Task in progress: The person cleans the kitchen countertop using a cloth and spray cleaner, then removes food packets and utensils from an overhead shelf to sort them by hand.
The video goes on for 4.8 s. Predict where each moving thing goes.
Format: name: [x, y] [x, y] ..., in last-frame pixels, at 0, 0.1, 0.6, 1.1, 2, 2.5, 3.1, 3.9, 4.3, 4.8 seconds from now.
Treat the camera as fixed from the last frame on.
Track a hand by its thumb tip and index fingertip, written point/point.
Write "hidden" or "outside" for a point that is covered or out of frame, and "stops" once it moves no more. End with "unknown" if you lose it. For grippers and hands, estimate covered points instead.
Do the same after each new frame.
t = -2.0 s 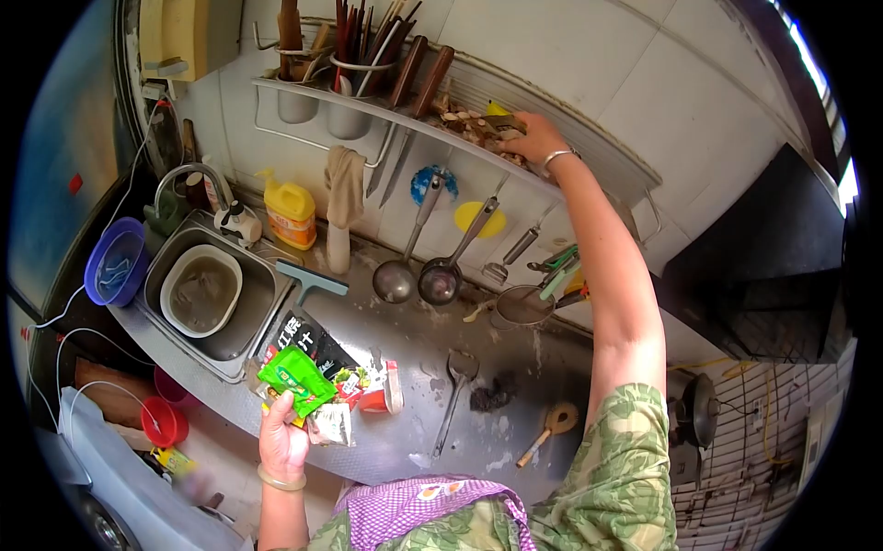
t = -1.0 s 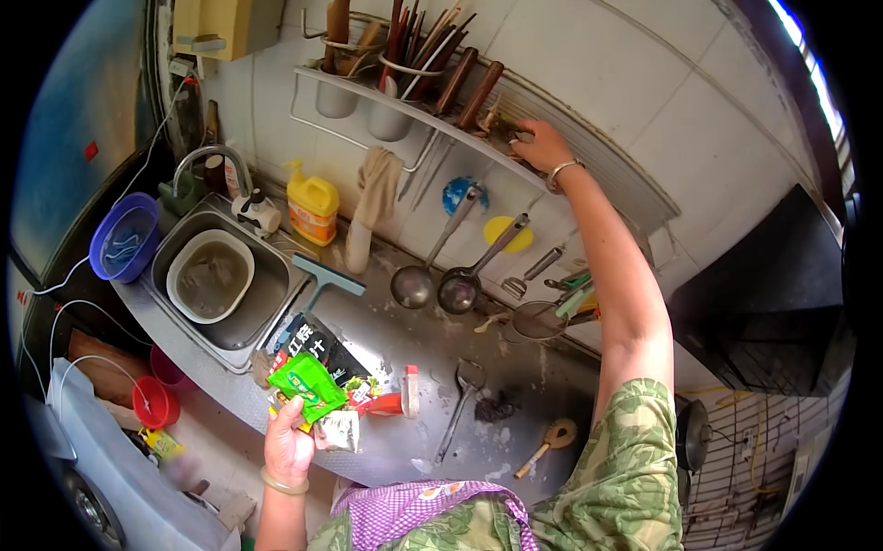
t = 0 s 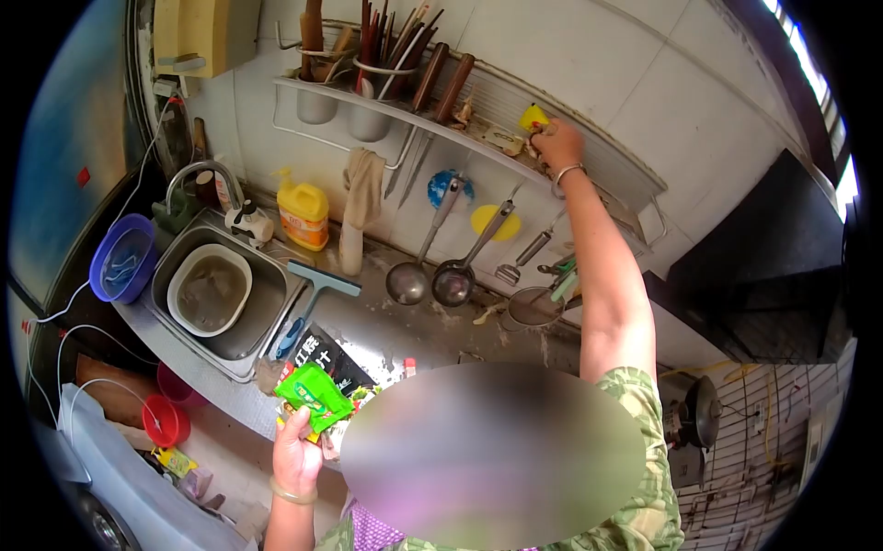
bunch of green and black food packets: [322, 387] [324, 385] [418, 409] [640, 536] outside [673, 540] [668, 533] [650, 519] [620, 518] [628, 523]
small yellow packet: [534, 118] [552, 114] [623, 229] [621, 504] [656, 536] [666, 544] [659, 539] [649, 526] [626, 521] [634, 522]
left hand: [306, 411]/[302, 389] [306, 411]/[302, 390] [354, 417]/[347, 387] [601, 529]/[600, 512] outside/[652, 550] [655, 541]/[654, 536] [654, 533]/[653, 528] [636, 518]/[634, 513] [629, 518]/[636, 513] [628, 518]/[632, 517]
right hand: [538, 135]/[545, 131] [550, 132]/[557, 135] [613, 244]/[604, 242] [608, 509]/[604, 499] [651, 550]/[651, 540] [653, 540]/[652, 531] [644, 539]/[646, 532] [637, 521]/[632, 523] [613, 517]/[609, 521] [620, 517]/[613, 519]

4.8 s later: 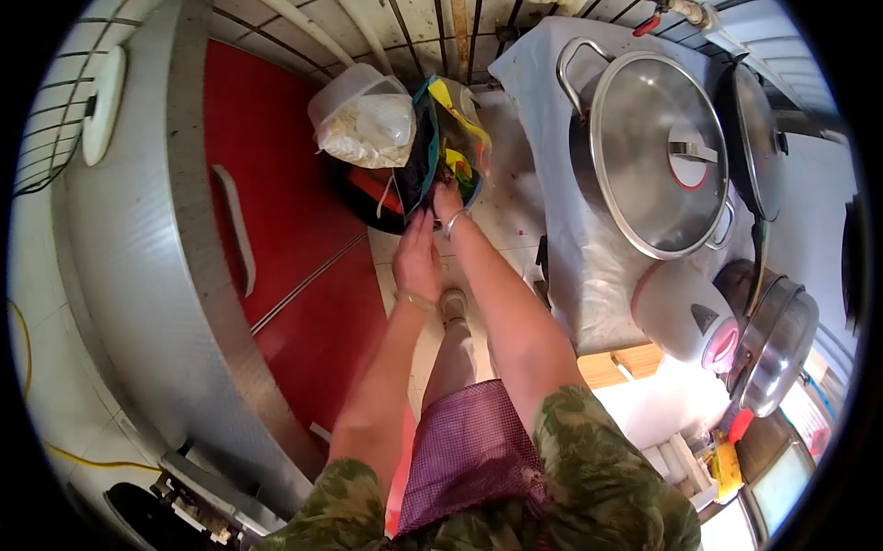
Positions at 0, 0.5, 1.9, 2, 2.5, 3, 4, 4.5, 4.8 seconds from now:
bunch of green and black food packets: [461, 182] [434, 255] hidden hidden hidden hidden hidden hidden hidden
small yellow packet: [455, 164] [445, 221] hidden hidden hidden hidden hidden hidden hidden
left hand: [435, 244]/[430, 216] [526, 414]/[517, 408] outside outside outside outside outside stops
right hand: [438, 178]/[448, 175] [535, 381]/[532, 385] outside outside outside outside outside outside outside

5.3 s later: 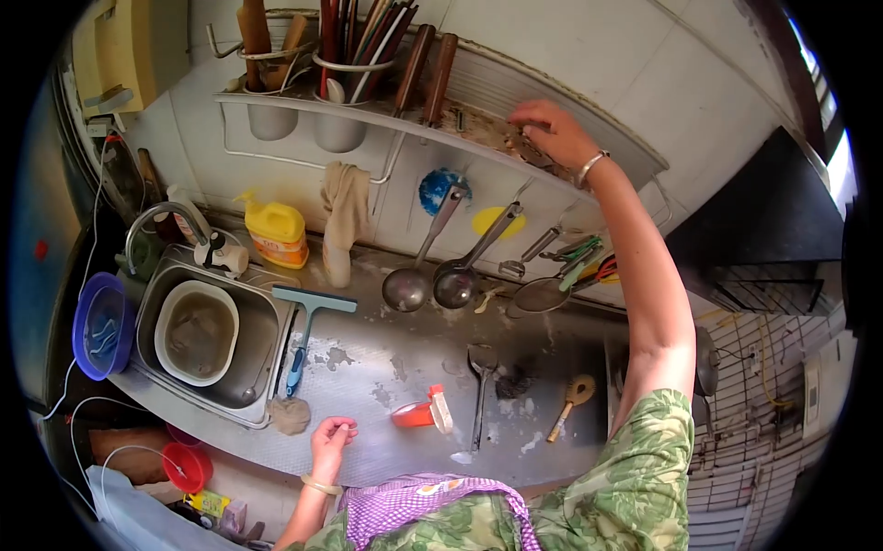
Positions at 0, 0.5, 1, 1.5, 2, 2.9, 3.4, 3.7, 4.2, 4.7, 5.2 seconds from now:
handful of brown scraps and wrappers: [523, 143] [550, 152] [546, 149] [564, 161] [561, 151] [585, 154] [450, 296] [432, 302] [445, 315] [444, 326] [468, 324]
left hand: [346, 425]/[351, 423] [361, 422]/[365, 420] [366, 421]/[372, 418] [363, 420]/[369, 418] [358, 426]/[362, 423] [453, 292]/[473, 289] [456, 282]/[479, 277] [432, 281]/[445, 278] [452, 294]/[464, 300] [452, 306]/[463, 311] [487, 297]/[495, 299]
right hand: [521, 130]/[511, 118] [547, 139]/[541, 132] [535, 147]/[537, 143] [579, 154]/[587, 160] [553, 152]/[562, 146] [582, 149]/[585, 143] [460, 310]/[469, 293] [527, 256]/[534, 234] [632, 214]/[632, 205] [627, 208]/[628, 203] [627, 216]/[625, 209]

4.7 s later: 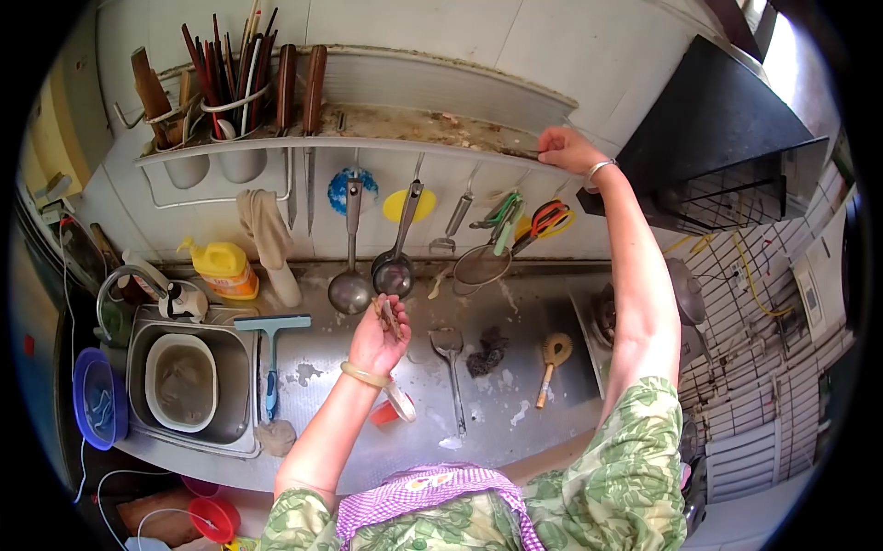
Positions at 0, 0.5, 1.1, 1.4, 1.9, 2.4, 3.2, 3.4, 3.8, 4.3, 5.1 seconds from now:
handful of brown scraps and wrappers: [389, 318] [408, 311] [406, 314] [386, 327] [387, 350] [387, 365] [349, 397] [330, 403] [331, 401] [326, 396] [330, 378]
small metal knife: [527, 153] [509, 164] [388, 272] [392, 296] [380, 307] [368, 318] [387, 362] [390, 370] stops
left hand: [380, 296]/[392, 298] [403, 279]/[414, 279] [389, 275]/[396, 279] [377, 292]/[383, 285] [380, 310]/[385, 298] [379, 324]/[386, 304] [333, 372]/[347, 366] [313, 381]/[330, 379] [311, 380]/[325, 389] [300, 375]/[319, 384] [302, 358]/[322, 363]
right hand: [538, 156]/[539, 151] [520, 161]/[518, 155] [422, 268]/[426, 262] [435, 273]/[420, 275] [414, 320]/[416, 308] [414, 328]/[408, 321] [433, 346]/[433, 350] [427, 370]/[426, 371] [461, 297]/[458, 290] [501, 146]/[504, 140] [421, 130]/[421, 122]

